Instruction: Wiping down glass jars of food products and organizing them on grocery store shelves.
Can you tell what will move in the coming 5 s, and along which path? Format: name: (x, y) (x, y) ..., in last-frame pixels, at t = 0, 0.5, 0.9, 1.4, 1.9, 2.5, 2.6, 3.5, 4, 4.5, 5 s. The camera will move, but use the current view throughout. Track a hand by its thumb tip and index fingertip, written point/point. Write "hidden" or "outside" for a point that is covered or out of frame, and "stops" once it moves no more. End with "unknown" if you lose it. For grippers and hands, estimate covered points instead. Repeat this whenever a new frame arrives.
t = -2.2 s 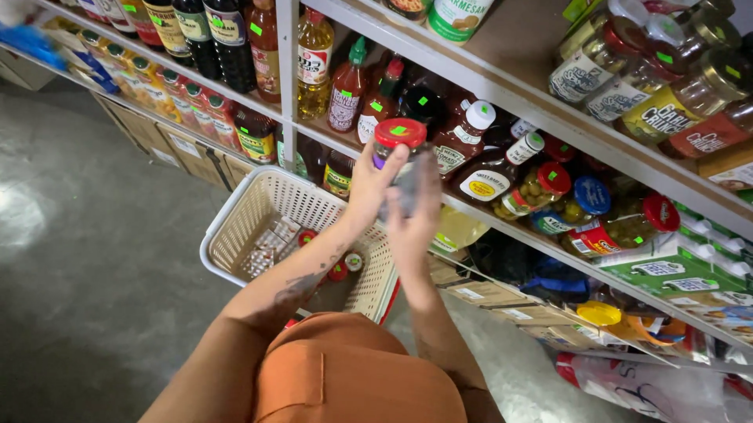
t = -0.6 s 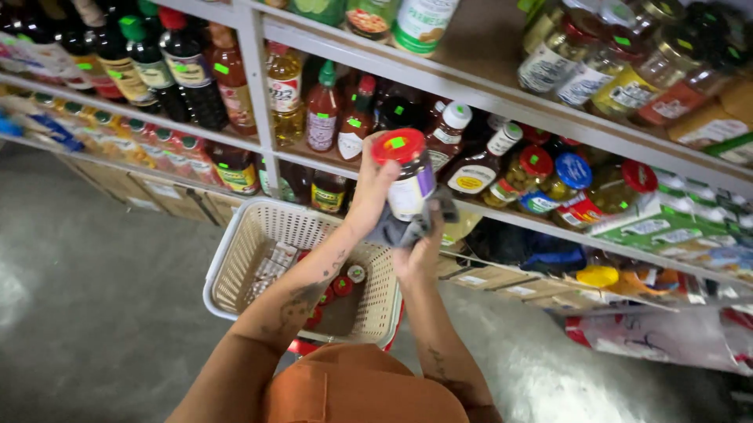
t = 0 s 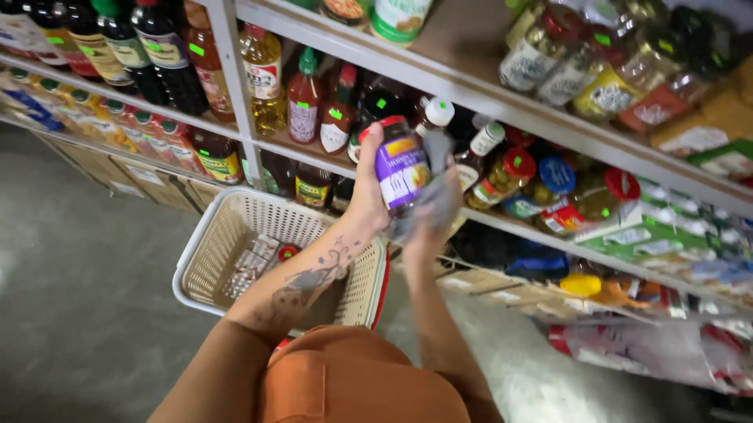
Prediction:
red-lidded sauce jar with purple label: (400, 166) (396, 190) (398, 193) (408, 187) (394, 163) (393, 161) (392, 166) (400, 178) (411, 164) (502, 92) (482, 1)
gray cleaning cloth: (432, 190) (413, 180) (420, 173) (439, 187) (397, 201) (426, 182) (421, 194) (413, 210) (404, 222) (468, 170) (458, 98)
left hand: (374, 127)/(408, 135) (394, 144)/(418, 148) (393, 152)/(404, 162) (408, 174)/(412, 149) (384, 139)/(394, 149) (355, 127)/(401, 140) (360, 123)/(405, 139) (389, 142)/(400, 145) (400, 151)/(416, 129) (503, 101)/(501, 14) (485, 33)/outside
right hand: (426, 197)/(444, 164) (414, 175)/(427, 134) (419, 166)/(430, 134) (434, 168)/(425, 143) (414, 184)/(425, 157) (420, 191)/(434, 161) (432, 181)/(435, 153) (422, 185)/(423, 162) (427, 184)/(419, 170) (452, 130)/(505, 94) (481, 24)/(494, 18)

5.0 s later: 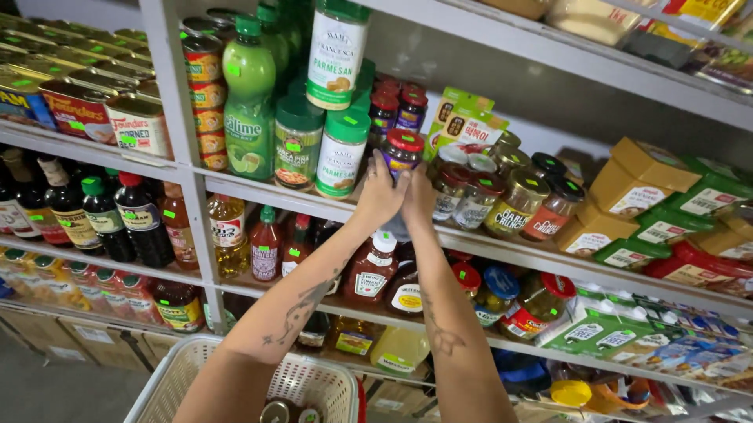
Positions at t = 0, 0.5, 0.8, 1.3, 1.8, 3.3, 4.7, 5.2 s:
red-lidded sauce jar with purple label: (401, 155) (401, 136) (407, 132) (408, 134) (410, 131) hidden hidden hidden
red-lidded sauce jar with purple label: hidden hidden hidden hidden hidden hidden (307, 419) (304, 330)
gray cleaning cloth: (399, 221) (391, 195) (392, 196) (390, 202) (396, 191) (342, 294) outside (351, 319)
left hand: (407, 175)/(372, 150) (406, 156)/(383, 143) (408, 143)/(405, 144) (392, 137)/(375, 151) (378, 121)/(377, 131) (340, 307)/(336, 254) (290, 422)/(290, 400) (318, 351)/(297, 312)
right hand: (404, 169)/(413, 164) (402, 151)/(412, 150) (399, 148)/(404, 152) (396, 145)/(410, 143) (403, 149)/(428, 138) (336, 286)/(352, 251) outside/(313, 394) (340, 316)/(351, 282)

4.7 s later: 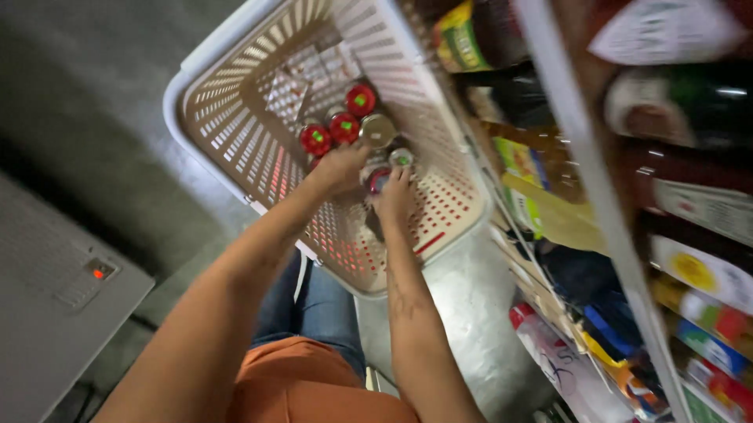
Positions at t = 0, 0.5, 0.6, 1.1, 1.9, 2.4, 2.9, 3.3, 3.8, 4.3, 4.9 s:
red-lidded sauce jar with purple label: (376, 179) (519, 229) (549, 242) (717, 293) outside outside (736, 291) (742, 292) (746, 273) (750, 281) outside
gray cleaning cloth: (376, 219) (625, 349) (694, 379) outside outside (608, 270) (649, 306) (556, 293) outside (663, 313) (734, 330)
small green price sticker: hidden (539, 226) (572, 240) outside outside outside outside outside outside outside outside
left hand: (361, 165)/(375, 144) (501, 269)/(544, 196) (531, 275)/(588, 200) (646, 333)/outside outside outside outside outside outside outside outside
right hand: (373, 194)/(399, 164) (627, 341)/(709, 297) outside outside outside outside outside outside/(731, 199) outside outside outside

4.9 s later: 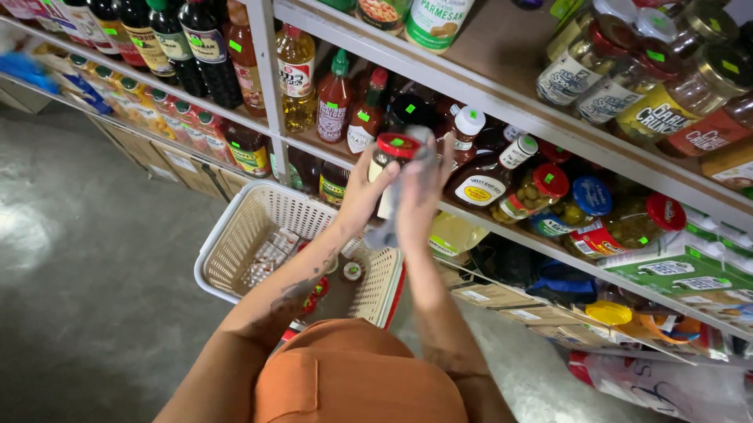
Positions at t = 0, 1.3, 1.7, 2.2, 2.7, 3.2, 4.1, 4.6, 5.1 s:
red-lidded sauce jar with purple label: (392, 172) (393, 153) (397, 163) (392, 168) (395, 197) (394, 198) (393, 194) (386, 188) (385, 185)
gray cleaning cloth: (406, 188) (382, 205) (385, 224) (391, 201) (438, 233) (435, 231) (423, 231) (419, 236) (414, 205)
small green price sticker: (397, 142) (394, 125) (408, 129) (404, 147) (415, 187) (415, 188) (416, 184) (399, 176) (393, 157)
left hand: (396, 164)/(388, 143) (383, 150)/(380, 129) (403, 176)/(391, 123) (396, 188)/(399, 140) (392, 225)/(408, 173) (397, 228)/(405, 173) (403, 226)/(403, 165) (398, 216)/(397, 161) (384, 195)/(397, 154)
right hand: (419, 166)/(434, 141) (409, 177)/(429, 151) (416, 190)/(417, 171) (405, 192)/(430, 155) (431, 184)/(428, 172) (417, 196)/(424, 182) (422, 181)/(432, 183) (409, 205)/(402, 190) (431, 184)/(428, 160)

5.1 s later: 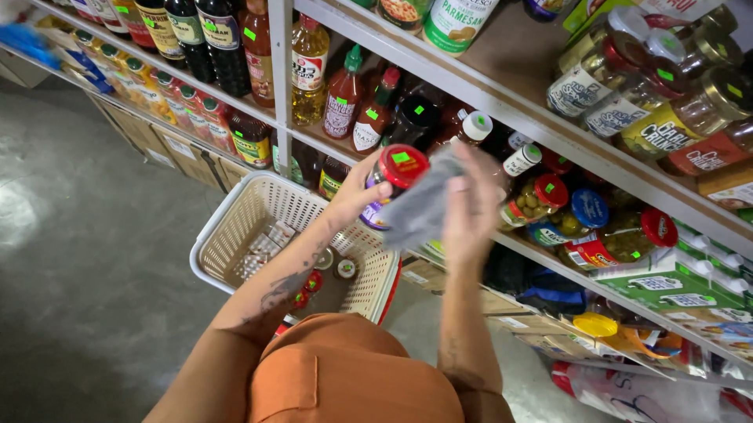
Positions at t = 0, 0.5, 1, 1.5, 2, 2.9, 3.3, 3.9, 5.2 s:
red-lidded sauce jar with purple label: (392, 184) (404, 157) (404, 166) (417, 168) (424, 185) (419, 166) (403, 158) (436, 133) outside
gray cleaning cloth: (421, 206) (404, 187) (408, 190) (425, 210) (436, 201) (445, 189) (432, 189) (452, 193) (492, 111)
small green price sticker: (401, 157) (409, 128) (404, 132) (413, 123) (431, 148) (426, 138) (410, 130) (438, 99) outside
left hand: (391, 195)/(404, 155) (395, 144)/(409, 142) (399, 147)/(412, 146) (401, 143)/(419, 134) (422, 163)/(423, 153) (429, 161)/(424, 140) (407, 147)/(414, 137) (443, 141)/(431, 94) (539, 29)/(489, 5)
right hand: (439, 185)/(438, 162) (388, 184)/(432, 147) (414, 168)/(437, 140) (455, 160)/(449, 146) (462, 154)/(463, 144) (432, 174)/(468, 145) (431, 162)/(449, 137) (444, 180)/(473, 144) (535, 15)/(526, 22)

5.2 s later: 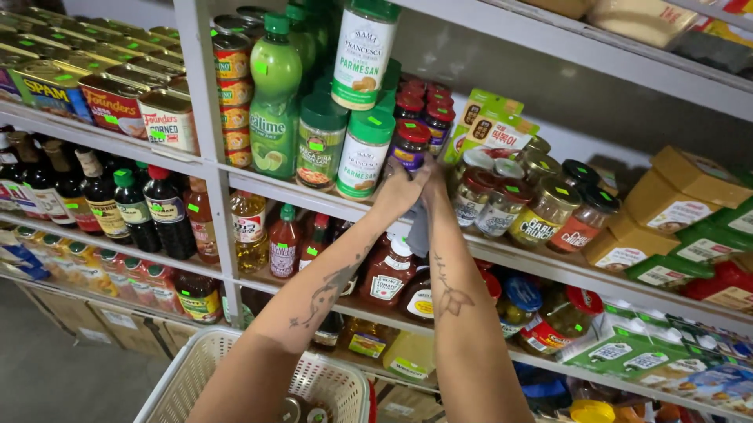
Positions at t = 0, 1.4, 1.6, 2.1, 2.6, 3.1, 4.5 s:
red-lidded sauce jar with purple label: hidden hidden hidden hidden outside outside (308, 334)
gray cleaning cloth: (419, 223) (406, 218) (407, 217) (420, 227) outside outside (328, 334)
left hand: (427, 168)/(388, 156) (411, 154)/(393, 158) (415, 155)/(395, 157) (407, 243)/(375, 193) outside outside (328, 350)/(304, 306)
right hand: (427, 151)/(422, 156) (423, 150)/(411, 160) (425, 149)/(414, 158) (414, 213)/(422, 192) outside/(312, 411) outside (336, 353)/(334, 329)

